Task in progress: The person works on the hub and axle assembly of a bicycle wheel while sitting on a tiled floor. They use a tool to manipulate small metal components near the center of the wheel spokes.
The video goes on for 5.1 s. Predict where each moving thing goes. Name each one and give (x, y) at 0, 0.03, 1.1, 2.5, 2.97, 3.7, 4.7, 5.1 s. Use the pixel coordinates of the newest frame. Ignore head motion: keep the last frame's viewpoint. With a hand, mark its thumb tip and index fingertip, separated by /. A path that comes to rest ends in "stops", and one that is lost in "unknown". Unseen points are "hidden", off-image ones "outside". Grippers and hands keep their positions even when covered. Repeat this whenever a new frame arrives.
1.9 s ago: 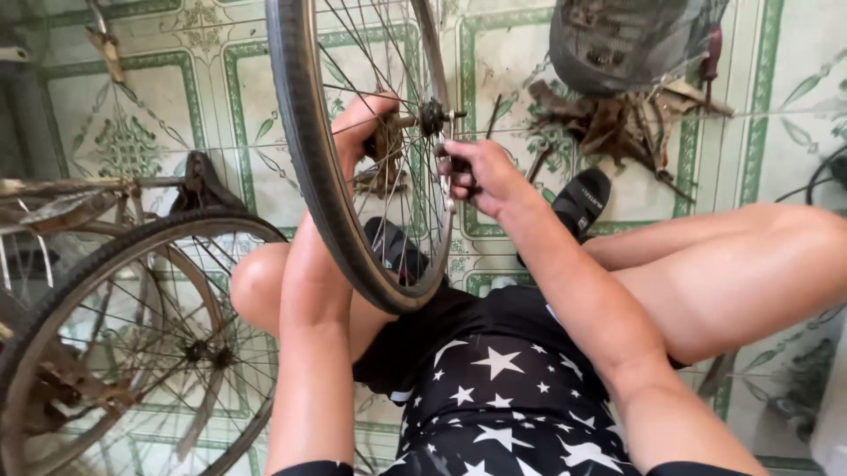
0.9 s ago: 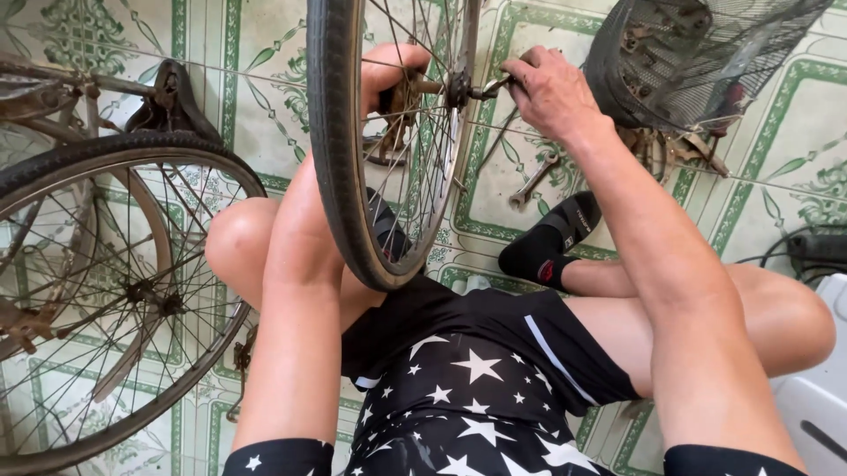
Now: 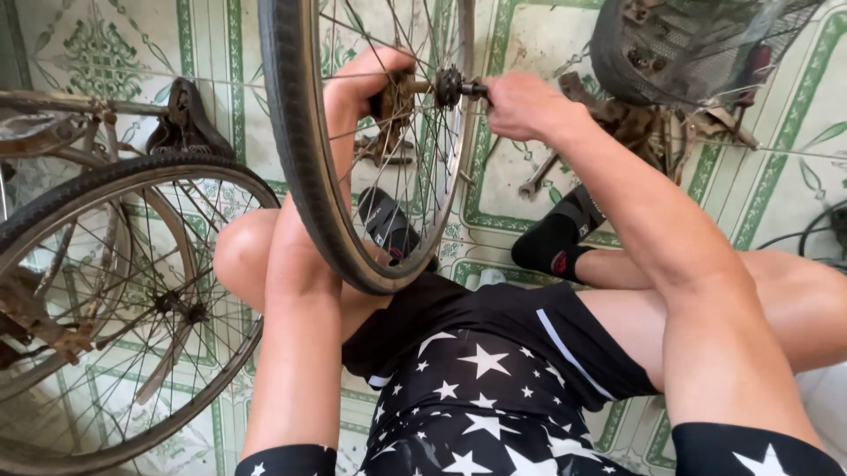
bicycle wheel with grey tire: (375, 90) (375, 90) (385, 84) (379, 66) (380, 72) (398, 76) (384, 75) (374, 52)
metal wrench: (492, 91) (493, 91) (458, 138) (520, 49) (500, 65) (490, 144) (519, 117) (518, 52)
left hand: (412, 62)/(409, 72) (412, 62)/(409, 73) (411, 56)/(408, 69) (417, 42)/(410, 62) (422, 48)/(416, 63) (412, 78)/(419, 65) (409, 49)/(412, 47) (413, 39)/(408, 57)
right hand: (499, 110)/(500, 105) (500, 106)/(501, 104) (451, 107)/(452, 122) (513, 62)/(502, 40) (514, 69)/(507, 66) (475, 125)/(477, 136) (511, 132)/(514, 115) (514, 65)/(512, 48)

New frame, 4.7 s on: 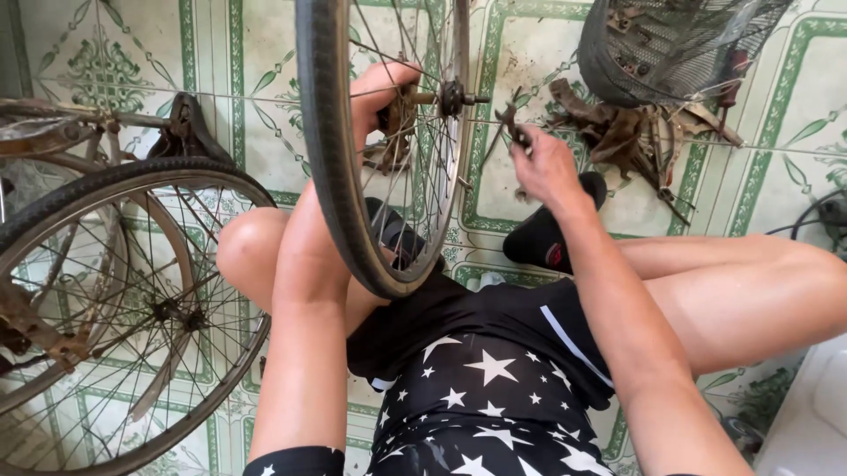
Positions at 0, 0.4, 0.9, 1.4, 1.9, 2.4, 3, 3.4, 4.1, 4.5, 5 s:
bicycle wheel with grey tire: (386, 99) (376, 78) (369, 79) (379, 80) (376, 94) (378, 85) (377, 83) (374, 85) (385, 102) (387, 92) (384, 90)
metal wrench: (520, 136) (518, 74) (503, 47) (498, 99) (459, 182) (506, 107) (492, 101) (475, 147) (513, 149) (538, 55) (506, 45)
left hand: (410, 74)/(413, 72) (414, 64)/(409, 81) (414, 60)/(415, 70) (422, 58)/(421, 71) (412, 69)/(407, 81) (416, 60)/(411, 77) (414, 59)/(411, 79) (416, 62)/(414, 80) (418, 64)/(420, 78) (425, 68)/(421, 80) (425, 64)/(423, 75)
right hand: (513, 151)/(515, 134) (514, 86)/(511, 70) (501, 66)/(499, 57) (496, 114)/(488, 107) (469, 201)/(475, 197) (499, 117)/(506, 113) (487, 111)/(494, 115) (461, 133)/(464, 141) (506, 160)/(513, 146) (536, 69)/(511, 53) (512, 61)/(497, 55)

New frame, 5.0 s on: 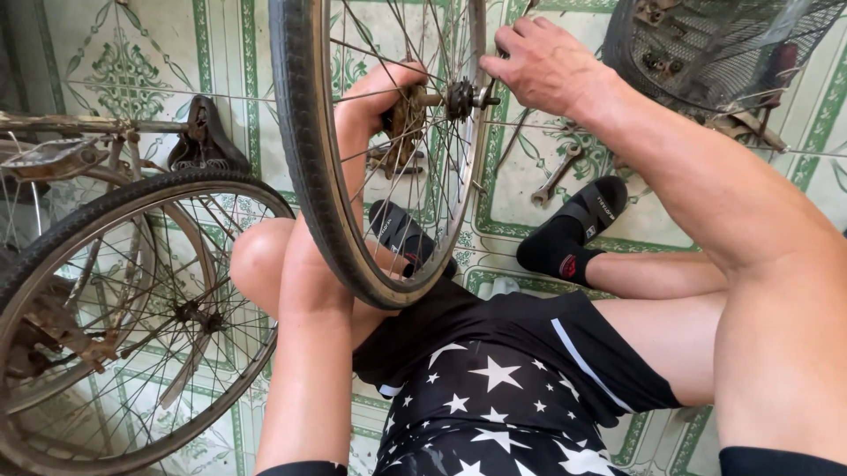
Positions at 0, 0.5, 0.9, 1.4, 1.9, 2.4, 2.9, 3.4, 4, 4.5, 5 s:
bicycle wheel with grey tire: (381, 100) (371, 95) (382, 105) (395, 101) (389, 112) (385, 108) (380, 117) (392, 111) (398, 120) (391, 110) (378, 123)
metal wrench: (506, 53) (488, 97) (465, 165) (521, 154) (529, 89) (511, 66) (474, 148) (477, 164) (469, 173) (504, 181) (524, 96)
left hand: (423, 74)/(421, 85) (408, 83)/(410, 95) (411, 76)/(414, 86) (417, 68)/(415, 81) (416, 77)/(414, 91) (418, 87)/(415, 101) (412, 90)/(410, 103) (405, 98)/(411, 91) (409, 85)/(416, 90) (405, 75)/(411, 85) (408, 97)/(410, 109)
right hand: (511, 69)/(496, 63) (501, 115)/(498, 108) (458, 142)/(462, 148) (505, 157)/(513, 136) (520, 97)/(508, 80) (506, 89)/(481, 72) (482, 153)/(482, 145) (465, 149)/(467, 158) (457, 148)/(452, 155) (490, 181)/(492, 171) (518, 110)/(512, 90)

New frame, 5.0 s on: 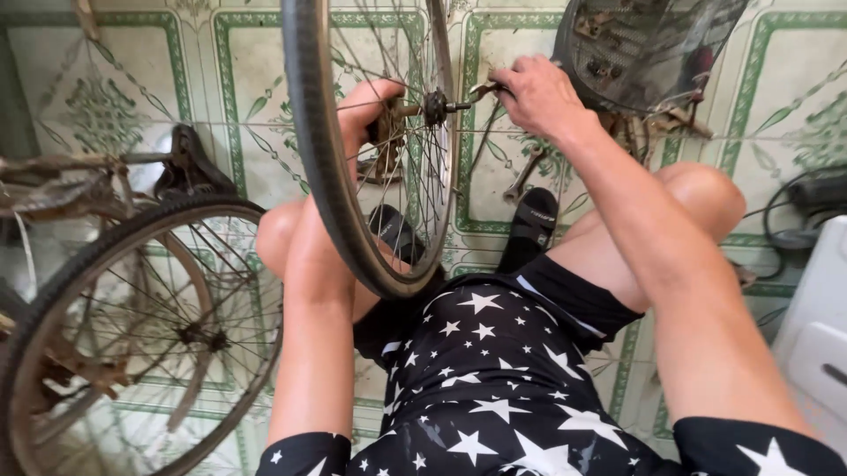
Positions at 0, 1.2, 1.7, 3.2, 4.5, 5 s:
bicycle wheel with grey tire: (377, 111) (364, 90) (369, 98) (372, 115) (369, 107) (366, 108)
metal wrench: (506, 82) (475, 104) (454, 154) (475, 67) (459, 124) (455, 157)
left hand: (404, 85)/(405, 97) (403, 72)/(404, 78) (401, 78)/(404, 84) (393, 84)/(396, 92) (391, 77)/(392, 89) (383, 110)/(392, 95)
right hand: (502, 95)/(495, 77) (476, 118)/(482, 124) (447, 131)/(449, 145) (475, 88)/(458, 77) (454, 133)/(460, 138) (445, 157)/(444, 160)

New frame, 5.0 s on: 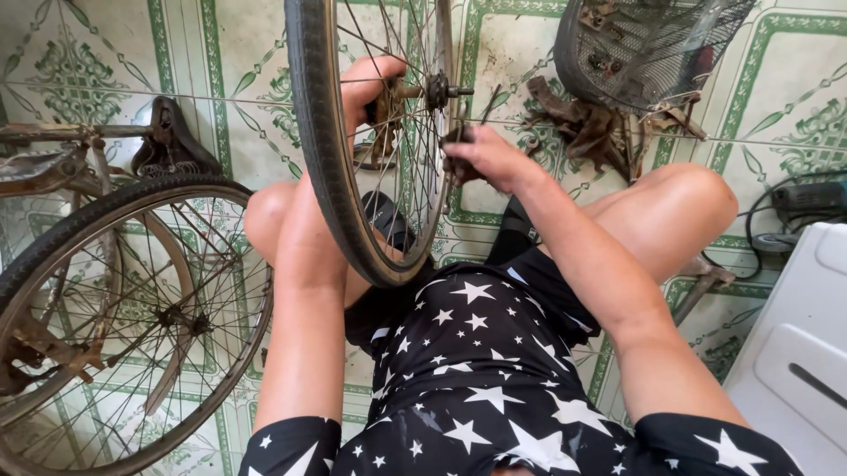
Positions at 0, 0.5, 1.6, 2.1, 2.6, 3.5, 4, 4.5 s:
bicycle wheel with grey tire: (375, 93) (379, 77) (368, 73) (369, 67) (388, 59) (379, 101) (378, 105) (373, 97)
metal wrench: (458, 148) (510, 60) (469, 100) (467, 127) (456, 127) (494, 64) (471, 59) (468, 107)
left hand: (392, 96)/(402, 80) (393, 55)/(400, 60) (408, 49)/(406, 64) (408, 46)/(407, 57) (398, 49)/(423, 42) (398, 61)/(401, 69) (398, 66)/(401, 73) (394, 69)/(398, 75)
right hand: (448, 148)/(447, 150) (510, 69)/(502, 55) (469, 110)/(479, 124) (454, 108)/(457, 122) (447, 98)/(448, 114) (495, 73)/(474, 59) (480, 75)/(467, 72) (464, 119)/(476, 127)

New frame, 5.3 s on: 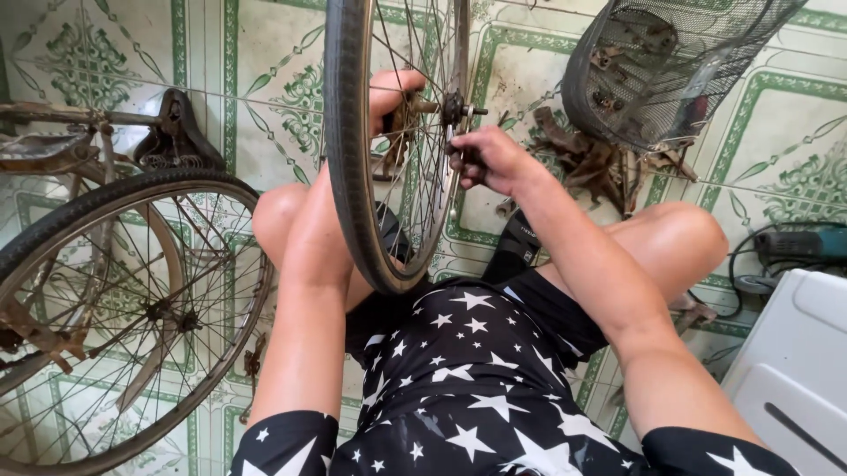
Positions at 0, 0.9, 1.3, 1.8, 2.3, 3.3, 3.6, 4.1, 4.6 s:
bicycle wheel with grey tire: (397, 104) (390, 103) (388, 106) (392, 97) (389, 114) (395, 95) (402, 79) (397, 71) (467, 46)
metal wrench: (461, 161) (514, 73) (497, 64) (470, 140) (468, 162) (498, 133) (521, 76) (517, 45) (489, 135)
left hand: (409, 103)/(419, 94) (416, 74)/(418, 81) (402, 104)/(417, 91) (408, 87)/(422, 80) (408, 112)/(419, 95) (414, 68)/(425, 69) (395, 67)/(424, 59) (439, 55)/(440, 66) (461, 77)/(492, 43)
right hand: (456, 141)/(454, 151) (509, 88)/(493, 74) (499, 84)/(480, 77) (463, 145)/(467, 142) (460, 154)/(460, 151) (497, 145)/(495, 134) (521, 85)/(514, 76) (525, 67)/(510, 61) (483, 132)/(487, 139)

